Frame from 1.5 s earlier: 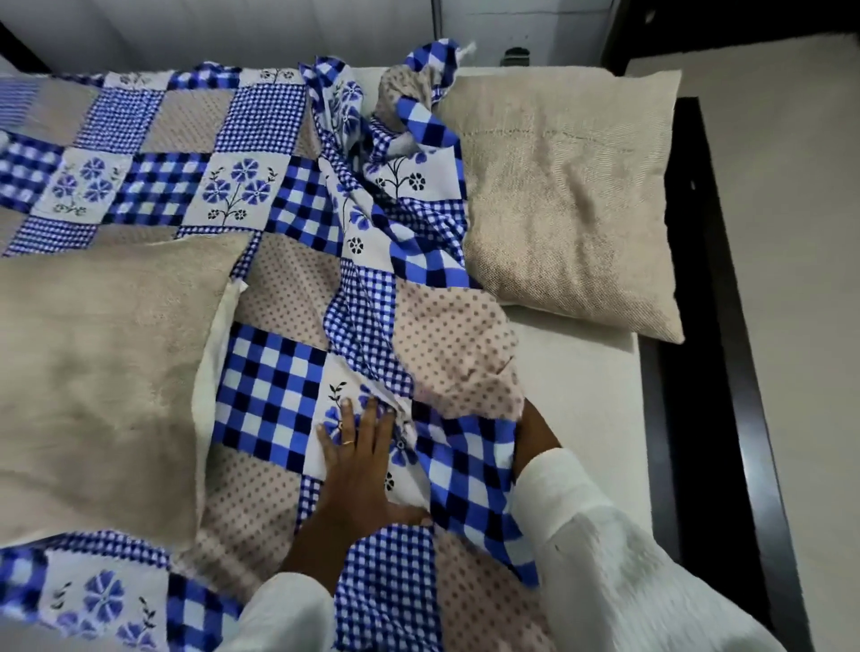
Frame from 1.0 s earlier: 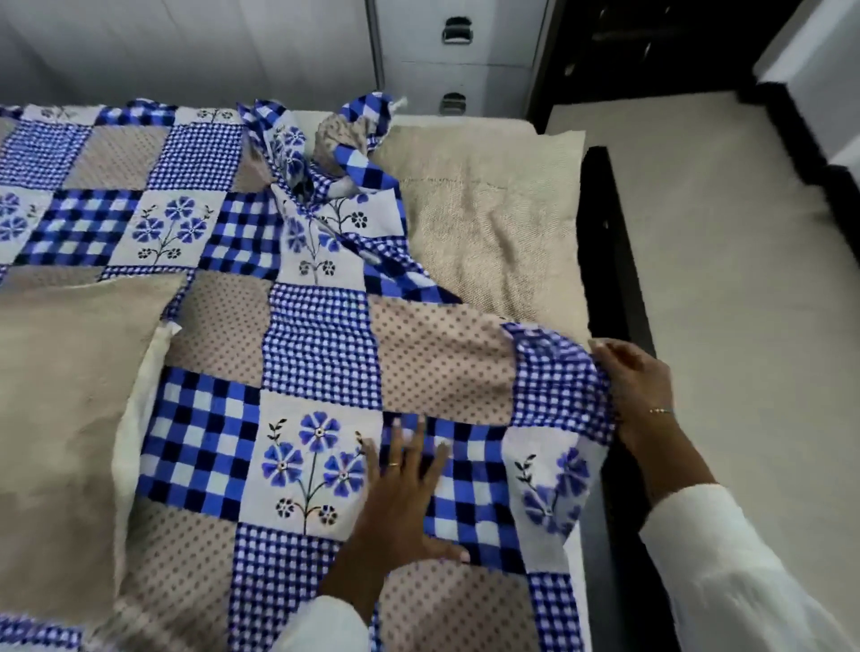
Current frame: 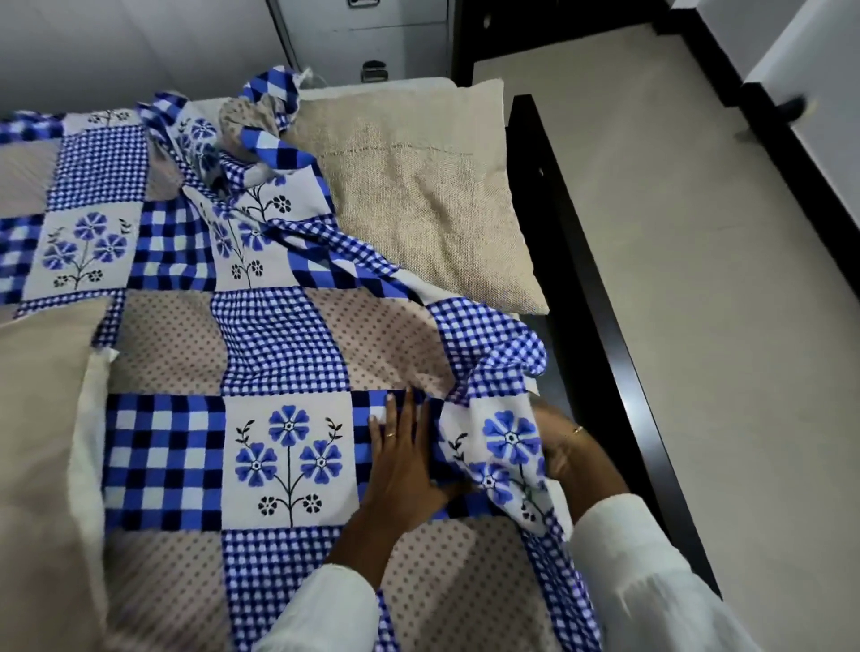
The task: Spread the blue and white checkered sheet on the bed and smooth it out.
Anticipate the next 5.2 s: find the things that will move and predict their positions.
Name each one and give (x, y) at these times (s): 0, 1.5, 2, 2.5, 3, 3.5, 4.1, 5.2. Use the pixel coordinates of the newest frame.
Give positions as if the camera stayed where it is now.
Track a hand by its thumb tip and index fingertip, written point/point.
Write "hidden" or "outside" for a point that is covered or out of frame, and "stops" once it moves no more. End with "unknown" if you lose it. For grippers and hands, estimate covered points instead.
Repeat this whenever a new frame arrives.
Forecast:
blue and white checkered sheet: (279, 356) hidden (312, 360) (255, 309) stops
beige pillow with stitched seam: (417, 188) (417, 188) (417, 188) (417, 168) (506, 76) outside (717, 94) (66, 262)
left hand: (476, 479)/(421, 392) (483, 501)/(478, 403) (512, 473)/(484, 422) (410, 307)/(349, 244) (419, 303)/(389, 251) (397, 135)/(446, 181) outside/(623, 22) (33, 428)/(73, 411)

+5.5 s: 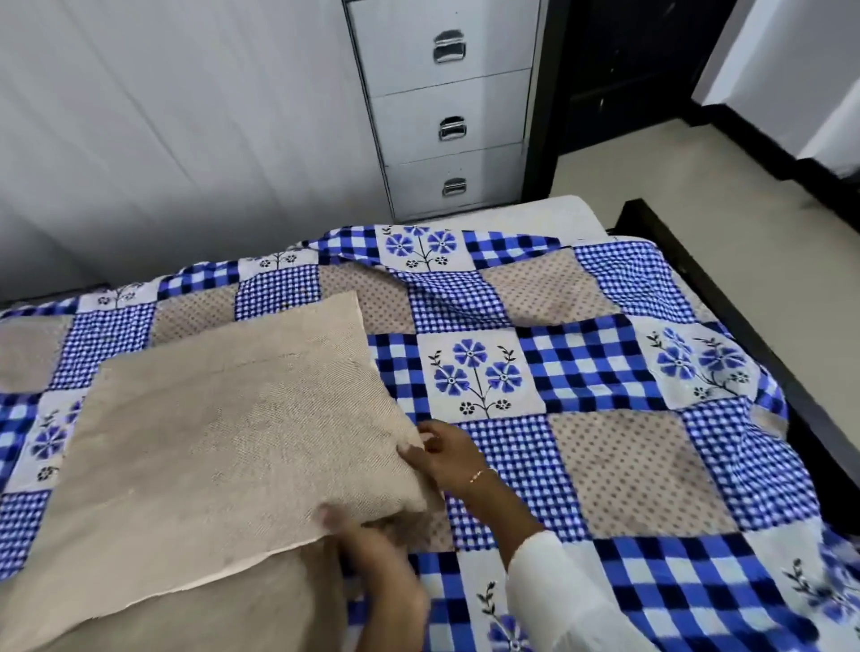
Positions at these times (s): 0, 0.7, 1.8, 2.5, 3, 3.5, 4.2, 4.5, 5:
blue and white checkered sheet: (517, 417) (460, 332) (456, 318) (454, 320) (452, 328) (451, 340) (450, 330) (466, 322) (478, 417)
beige pillow with stitched seam: (228, 457) (270, 413) stops
right hand: (397, 445)/(402, 438) (527, 248)/(516, 226) (536, 164)/(536, 158) (549, 188)/(546, 178) (578, 183)/(585, 179) (561, 188)/(567, 198) (554, 196)/(564, 185) (575, 283)/(589, 262) (739, 444)/(731, 448)

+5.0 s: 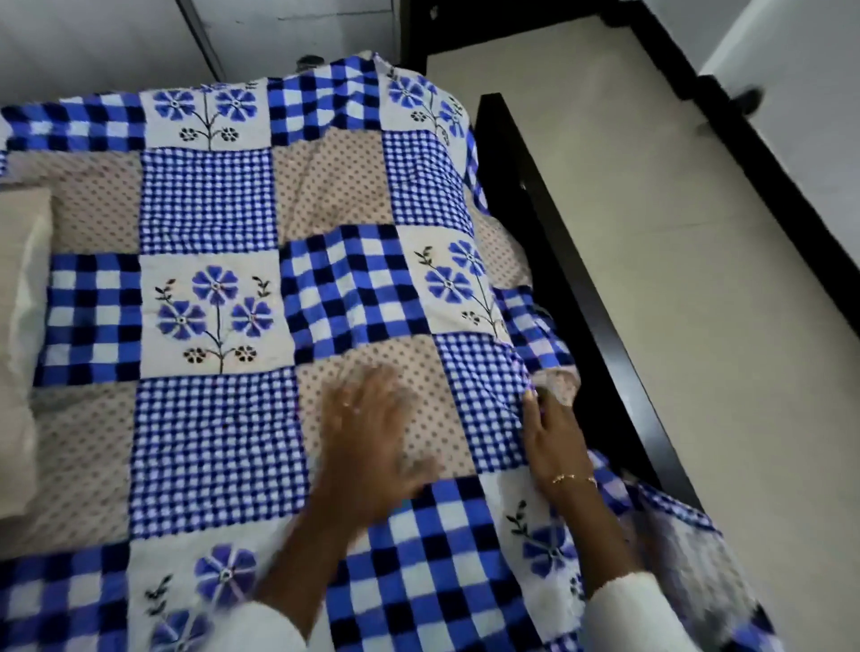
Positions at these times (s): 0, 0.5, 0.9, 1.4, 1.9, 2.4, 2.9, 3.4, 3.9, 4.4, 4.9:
blue and white checkered sheet: (269, 363) (286, 387) (282, 401) (287, 413) stops
beige pillow with stitched seam: (19, 336) (19, 336) (19, 336) (19, 336) (19, 336) (19, 336) (19, 336) (19, 336) outside outside (196, 264)
plain beige pillow: hidden hidden outside outside outside outside (400, 635) (448, 557) stops
left hand: (443, 445)/(412, 387) outside/(578, 592) outside outside outside outside outside outside outside outside (276, 404)/(305, 395)
right hand: (523, 393)/(528, 394) (627, 584)/(617, 594) outside outside outside outside outside outside outside outside (382, 376)/(374, 377)

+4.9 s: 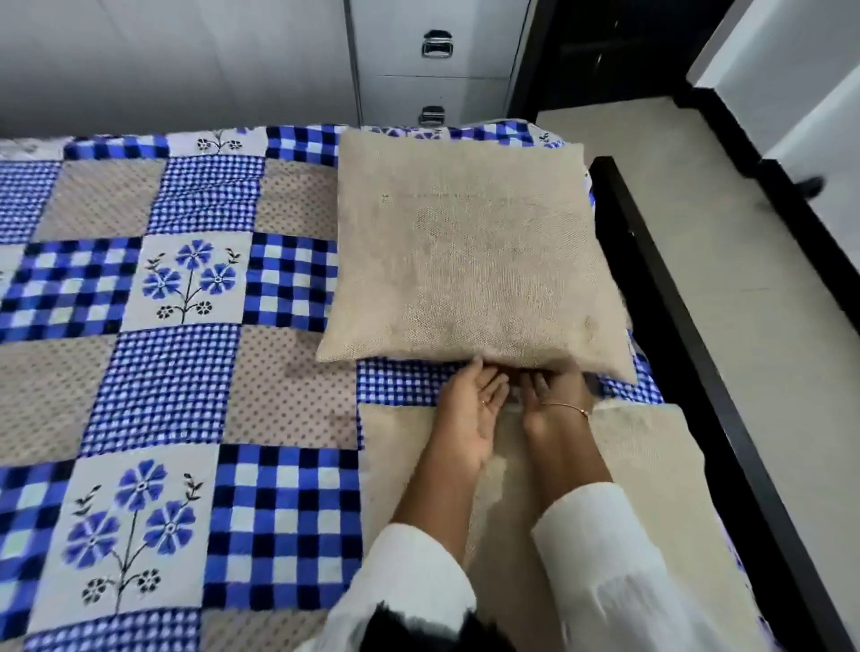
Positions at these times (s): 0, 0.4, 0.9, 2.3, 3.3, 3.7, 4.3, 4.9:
blue and white checkered sheet: (215, 383) (215, 383) (215, 383) outside outside outside outside outside
beige pillow with stitched seam: (470, 253) (386, 304) hidden hidden hidden hidden hidden hidden
left hand: (484, 361)/(497, 360) (121, 479)/(132, 478) outside outside outside outside outside outside
right hand: (553, 355)/(550, 354) (198, 467)/(203, 447) outside outside outside outside outside outside

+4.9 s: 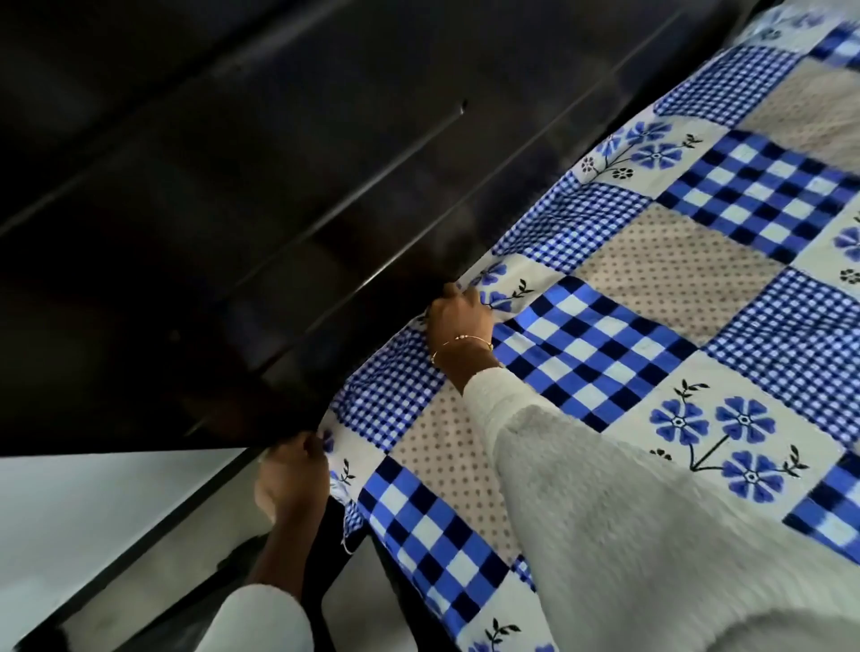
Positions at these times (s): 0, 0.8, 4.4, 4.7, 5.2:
blue and white checkered sheet: (658, 323) (631, 368) (697, 570) (737, 602) outside
left hand: (305, 438)/(311, 441) (302, 458)/(313, 458) (442, 596)/(485, 595) (469, 624)/(484, 625) outside
right hand: (441, 315)/(439, 306) (369, 383)/(375, 361) outside outside outside

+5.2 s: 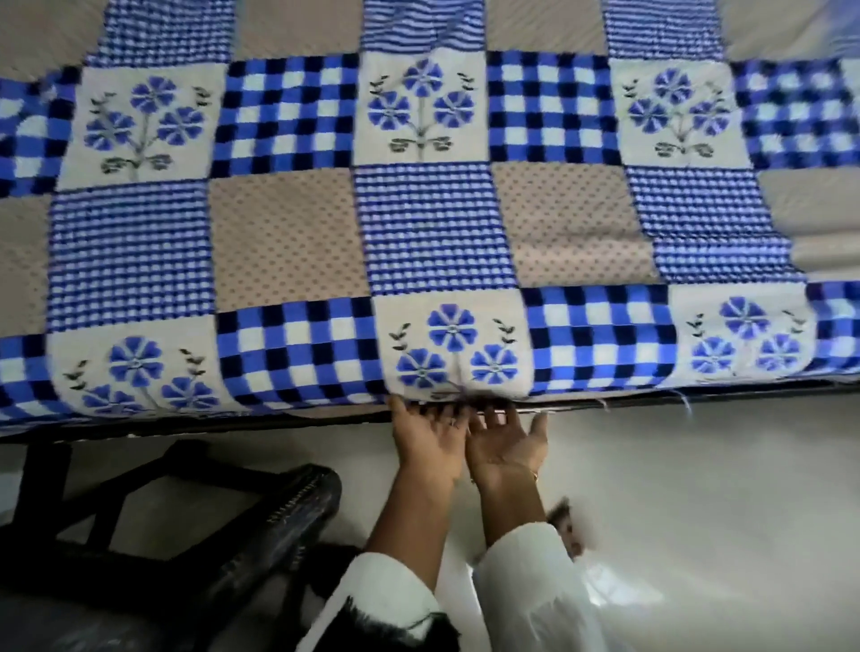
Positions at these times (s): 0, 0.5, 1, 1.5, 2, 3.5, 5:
blue and white checkered sheet: (430, 215) (727, 172) outside outside outside outside outside
left hand: (399, 384)/(430, 377) (800, 370)/(826, 373) outside outside outside outside outside
right hand: (535, 401)/(498, 387) (828, 378)/(821, 375) outside outside outside outside outside

